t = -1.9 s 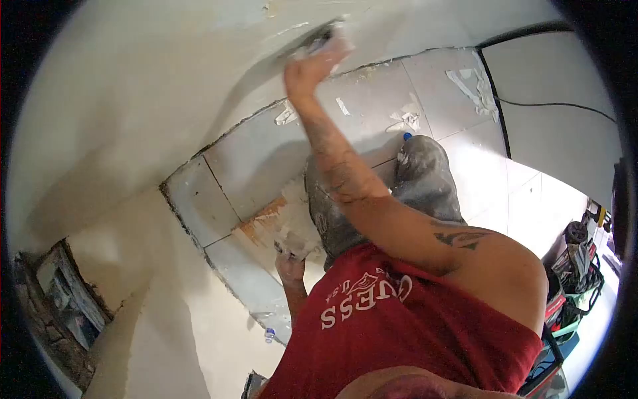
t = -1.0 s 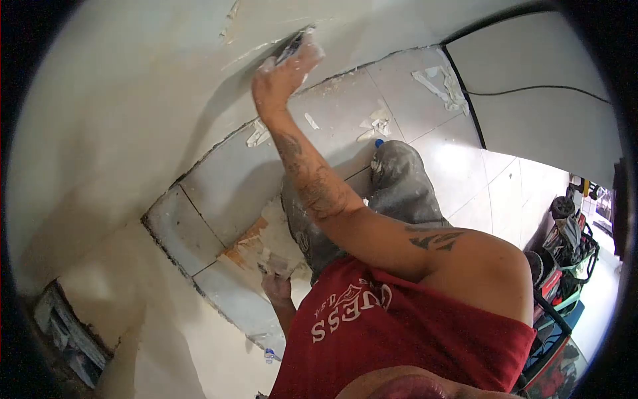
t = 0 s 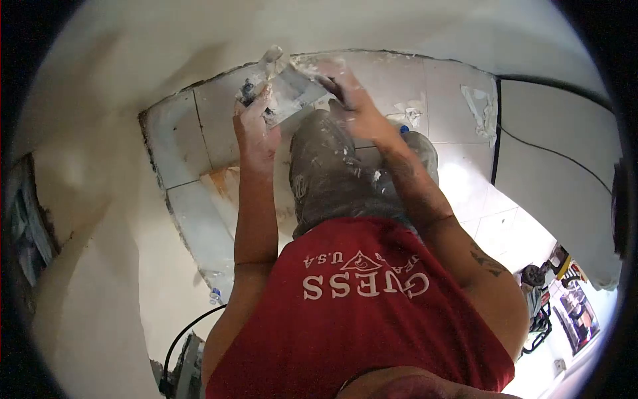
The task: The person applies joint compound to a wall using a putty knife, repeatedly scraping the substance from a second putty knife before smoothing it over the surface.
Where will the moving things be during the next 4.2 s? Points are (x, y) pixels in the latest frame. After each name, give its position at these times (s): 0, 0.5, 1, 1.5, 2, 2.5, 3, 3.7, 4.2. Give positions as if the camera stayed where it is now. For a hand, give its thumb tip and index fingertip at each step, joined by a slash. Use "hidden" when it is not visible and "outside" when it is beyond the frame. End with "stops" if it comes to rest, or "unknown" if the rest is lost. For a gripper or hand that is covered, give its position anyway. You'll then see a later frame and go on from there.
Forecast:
dark blue-handled putty knife: (321, 80) (420, 53) outside (292, 79) (361, 130) (391, 90) (398, 121) (441, 32) outside
wide plaster-covered steel putty knife: (280, 90) (307, 110) (282, 155) (242, 141) (313, 112) (372, 102) (357, 95) (339, 141) hidden
left hand: (265, 92)/(264, 80) (283, 105)/(289, 86) (262, 156)/(263, 132) (223, 159)/(216, 135) (290, 111)/(293, 97) (363, 81)/(364, 79) (352, 81)/(350, 80) (335, 130)/(338, 125) (332, 127)/(338, 122)
right hand: (329, 101)/(314, 67) (418, 55)/(434, 45) outside (306, 105)/(304, 61) (374, 147)/(350, 122) (402, 104)/(385, 82) (417, 140)/(386, 118) (450, 35)/(465, 33) outside

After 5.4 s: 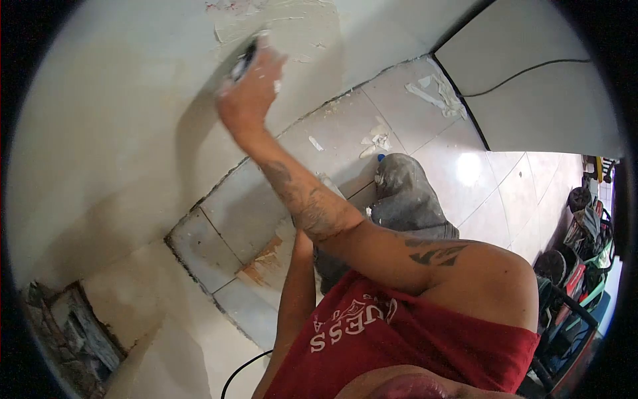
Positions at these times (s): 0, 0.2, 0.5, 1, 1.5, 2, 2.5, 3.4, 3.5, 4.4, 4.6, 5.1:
dark blue-handled putty knife: (245, 60) (170, 115) (286, 136) (329, 145) (323, 59) (191, 111) (307, 33) (268, 190) (287, 189) (331, 195) (321, 160) (311, 26)
wide plaster-covered steel putty knife: (328, 187) (321, 193) (292, 189) (295, 157) (280, 192) (268, 237) (278, 230) (252, 207) (255, 203) (269, 170) (270, 190) (311, 203)
left hand: (308, 192)/(310, 186) (303, 204)/(304, 197) (285, 196)/(284, 189) (284, 161)/(279, 150) (270, 199)/(263, 181) (253, 250)/(254, 223) (261, 243)/(255, 219) (240, 215)/(237, 206) (254, 214)/(249, 206) (255, 171)/(258, 169) (270, 188)/(271, 184) (317, 203)/(314, 201)
right hand: (233, 82)/(265, 44) (171, 145)/(178, 93) (283, 149)/(272, 116) (345, 157)/(318, 146) (311, 69)/(336, 54) (200, 136)/(206, 91) (288, 54)/(321, 26) (292, 203)/(259, 182) (313, 194)/(279, 182) (351, 193)/(317, 189) (339, 166)/(314, 138) (296, 42)/(326, 16)

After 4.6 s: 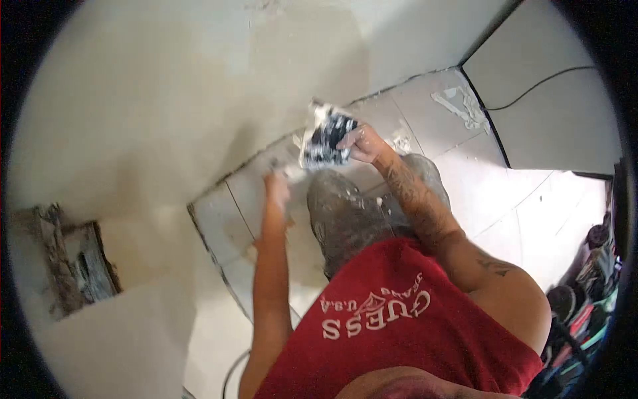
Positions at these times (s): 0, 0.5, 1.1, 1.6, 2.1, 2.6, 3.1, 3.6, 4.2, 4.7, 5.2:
dark blue-handled putty knife: (327, 137) (324, 25) (229, 97) (293, 28) (256, 123) (334, 130) (348, 110) (343, 146) (287, 45) (194, 110) (251, 67)
wide plaster-covered steel putty knife: (285, 167) (322, 187) (335, 188) (327, 188) (317, 187) (320, 148) (333, 139) (301, 139) (305, 183) (323, 179) (328, 175)
left hand: (286, 165)/(287, 162) (328, 187)/(326, 185) (326, 193)/(324, 190) (327, 188)/(326, 184) (316, 193)/(313, 186) (309, 144)/(305, 141) (318, 136)/(321, 133) (289, 134)/(291, 133) (318, 178)/(317, 175) stops
right hand: (342, 143)/(324, 118) (312, 37)/(336, 18) (232, 113)/(232, 76) (279, 45)/(309, 21) (252, 136)/(246, 108) (354, 141)/(326, 122) (375, 120)/(345, 106) (365, 149)/(334, 143) (275, 68)/(299, 39) (198, 128)/(193, 94) (242, 86)/(259, 57)

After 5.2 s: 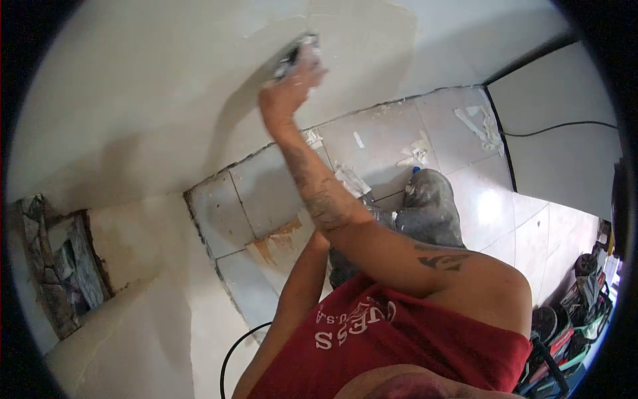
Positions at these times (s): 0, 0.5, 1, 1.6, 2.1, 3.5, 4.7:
dark blue-handled putty knife: (295, 57) (363, 88) (339, 62) (330, 125) (378, 140) (366, 87) (241, 91)
wide plaster-covered steel putty knife: (350, 183) (332, 183) (361, 183) (338, 185) (360, 152) (347, 194) (348, 192)
left hand: (342, 183)/(336, 180) (341, 181)/(336, 178) (341, 184)/(339, 180) (324, 185)/(324, 179) (342, 141)/(344, 137) (344, 190)/(342, 192) (343, 184)/(340, 188)
right hand: (280, 77)/(308, 47) (351, 101)/(370, 79) (320, 77)/(357, 53) (338, 145)/(332, 102) (399, 158)/(379, 132) (359, 102)/(382, 77) (228, 114)/(243, 80)

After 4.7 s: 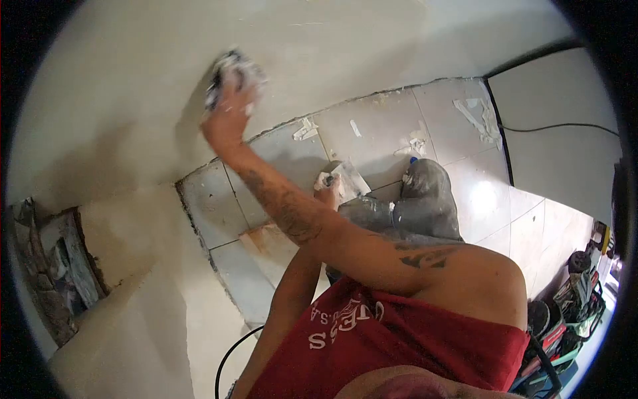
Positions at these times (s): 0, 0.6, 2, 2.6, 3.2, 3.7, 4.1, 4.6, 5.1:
dark blue-handled putty knife: (231, 79) (365, 55) (404, 144) (366, 143) (333, 62) (305, 99) (269, 70) (358, 73) (224, 130)
wide plaster-covered steel putty knife: (344, 183) (329, 178) (373, 149) (332, 133) (356, 178) (342, 175) (342, 174) (327, 171) (339, 175)
left hand: (339, 175)/(335, 179) (337, 174)/(332, 177) (350, 141)/(350, 138) (318, 116)/(315, 107) (336, 171)/(334, 172) (331, 175)/(325, 175) (334, 170)/(332, 170) (332, 169)/(334, 170) (339, 177)/(341, 182)
right hand: (218, 103)/(234, 67) (347, 70)/(381, 52) (417, 157)/(393, 139) (389, 154)/(360, 143) (314, 84)/(346, 65) (291, 109)/(312, 84) (254, 90)/(280, 58) (342, 81)/(364, 66) (234, 155)/(218, 123)

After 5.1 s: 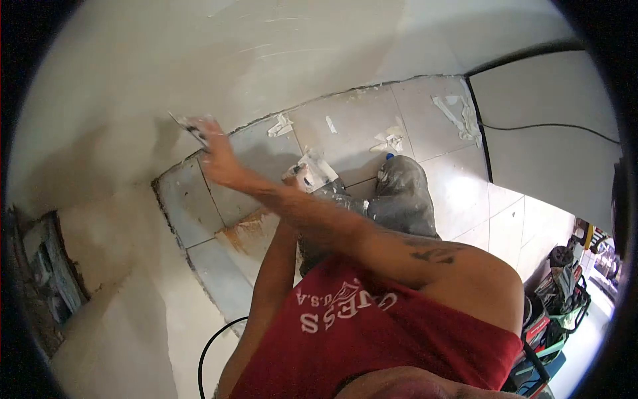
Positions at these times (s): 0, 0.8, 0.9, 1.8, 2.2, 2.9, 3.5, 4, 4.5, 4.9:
dark blue-handled putty knife: (193, 130) (367, 134) (363, 119) (306, 60) (194, 104) (196, 110) (212, 41) (351, 40) (149, 102) (220, 150)
wide plaster-covered steel putty knife: (312, 173) (322, 145) (326, 145) (331, 176) (319, 175) (319, 172) (317, 172) (299, 170) (319, 173) hidden
left hand: (312, 174)/(315, 179) (307, 141)/(305, 138) (313, 138)/(312, 136) (315, 173)/(313, 171) (309, 167)/(306, 166) (310, 166)/(308, 168) (314, 173)/(308, 174) (312, 164)/(310, 166) (313, 165)/(311, 166) (308, 154)/(306, 154)
right hand: (203, 155)/(187, 123) (384, 145)/(357, 134) (380, 133)/(355, 118) (284, 77)/(316, 54) (199, 122)/(209, 86) (198, 132)/(209, 93) (195, 71)/(227, 25) (333, 48)/(361, 30) (154, 137)/(149, 83) (249, 161)/(214, 145)

